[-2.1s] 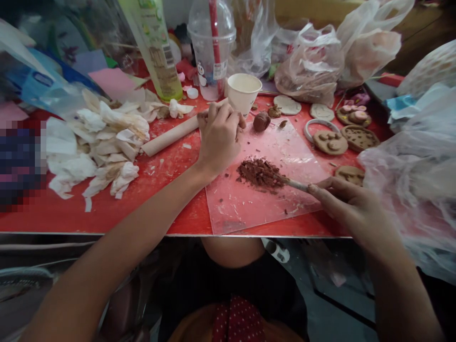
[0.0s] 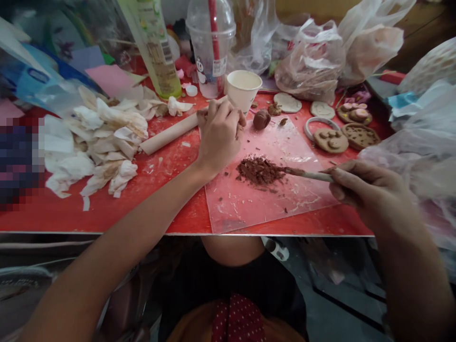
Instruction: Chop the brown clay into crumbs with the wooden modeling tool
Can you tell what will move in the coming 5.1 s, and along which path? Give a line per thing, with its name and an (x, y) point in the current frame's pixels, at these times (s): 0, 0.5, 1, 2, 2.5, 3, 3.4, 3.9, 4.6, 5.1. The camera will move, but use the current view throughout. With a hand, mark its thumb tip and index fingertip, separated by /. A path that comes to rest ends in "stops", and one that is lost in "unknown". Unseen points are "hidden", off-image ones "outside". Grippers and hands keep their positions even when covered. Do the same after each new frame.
wooden modeling tool: (317, 176) (307, 182) (298, 183) (326, 186) (316, 194) (311, 192) (296, 179) (302, 185) (290, 187) (292, 185)
right hand: (328, 172)/(330, 183) (314, 183)/(319, 193) (301, 189)/(307, 192) (336, 193)/(337, 193) (324, 191)/(326, 201) (316, 200)/(319, 201) (300, 188)/(300, 189) (308, 195)/(312, 197) (292, 197)/(292, 202) (297, 198)/(296, 201)

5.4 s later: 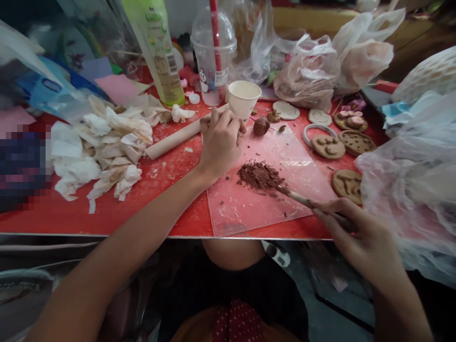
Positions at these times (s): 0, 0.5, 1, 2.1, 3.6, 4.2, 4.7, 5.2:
wooden modeling tool: (310, 203) (303, 199) (299, 198) (302, 193) (324, 182) (313, 178) (305, 180) (319, 188)
right hand: (314, 214)/(316, 218) (308, 212)/(311, 217) (304, 214)/(304, 215) (305, 188)/(306, 199) (336, 180)/(335, 179) (329, 173)/(329, 183) (314, 176)/(312, 178) (331, 185)/(324, 186)

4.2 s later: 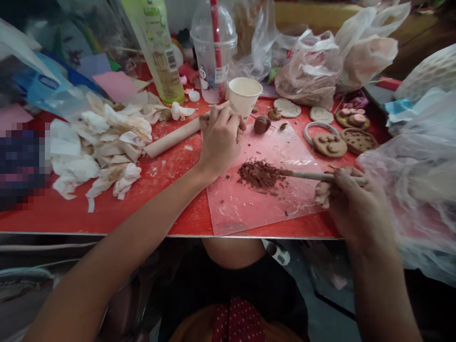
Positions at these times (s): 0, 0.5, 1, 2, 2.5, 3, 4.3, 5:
wooden modeling tool: (315, 177) (306, 179) (321, 187) (297, 182) (304, 185) (312, 189) (295, 191) (297, 189)
right hand: (331, 172)/(331, 181) (315, 175)/(313, 177) (333, 183)/(325, 184) (300, 189)/(291, 176) (313, 193)/(302, 179) (323, 194)/(313, 182) (308, 189)/(294, 187) (306, 186)/(295, 185)

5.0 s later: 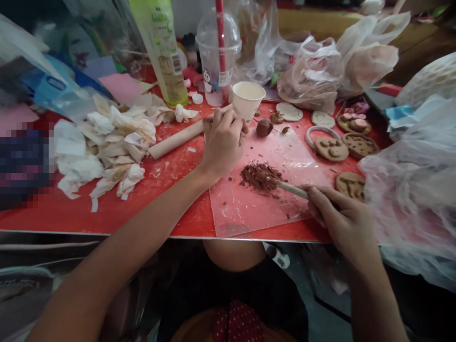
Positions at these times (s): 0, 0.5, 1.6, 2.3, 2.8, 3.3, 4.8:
wooden modeling tool: (299, 192) (300, 192) (321, 190) (300, 180) (300, 186) (291, 192) (298, 196)
right hand: (308, 190)/(297, 188) (310, 188)/(297, 189) (326, 186)/(328, 204) (305, 174)/(298, 181) (306, 194)/(295, 181) (303, 203)/(285, 182) (303, 208)/(285, 183)

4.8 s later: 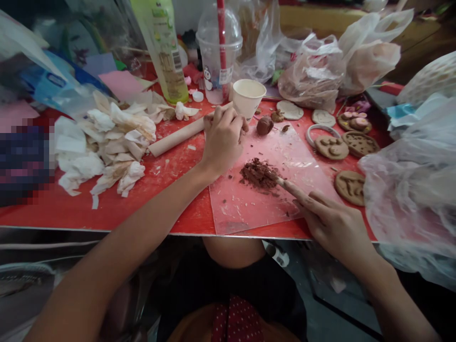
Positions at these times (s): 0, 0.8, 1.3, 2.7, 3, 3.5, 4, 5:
wooden modeling tool: (298, 194) (294, 187) (300, 191) (301, 189) (298, 193) (298, 190) (298, 194) (304, 201)
right hand: (302, 206)/(285, 181) (292, 189)/(284, 184) (303, 194)/(295, 188) (306, 191)/(295, 187) (300, 197)/(292, 188) (304, 193)/(292, 188) (303, 196)/(294, 192) (308, 204)/(300, 195)

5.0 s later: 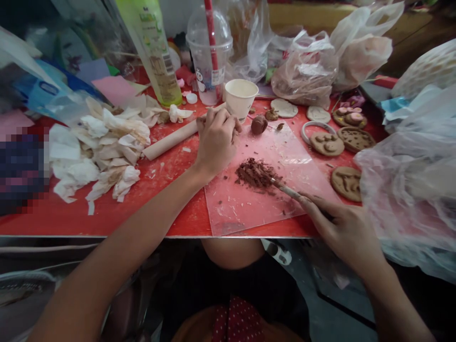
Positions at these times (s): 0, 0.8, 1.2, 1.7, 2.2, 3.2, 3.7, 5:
wooden modeling tool: (300, 199) (320, 197) (315, 189) (303, 182) (295, 177) (292, 172) (286, 182) (313, 173)
right hand: (303, 202)/(296, 193) (324, 200)/(314, 195) (319, 189)/(310, 185) (305, 181)/(297, 186) (295, 176)/(294, 188) (297, 179)/(287, 164) (287, 185)/(280, 187) (316, 180)/(311, 173)

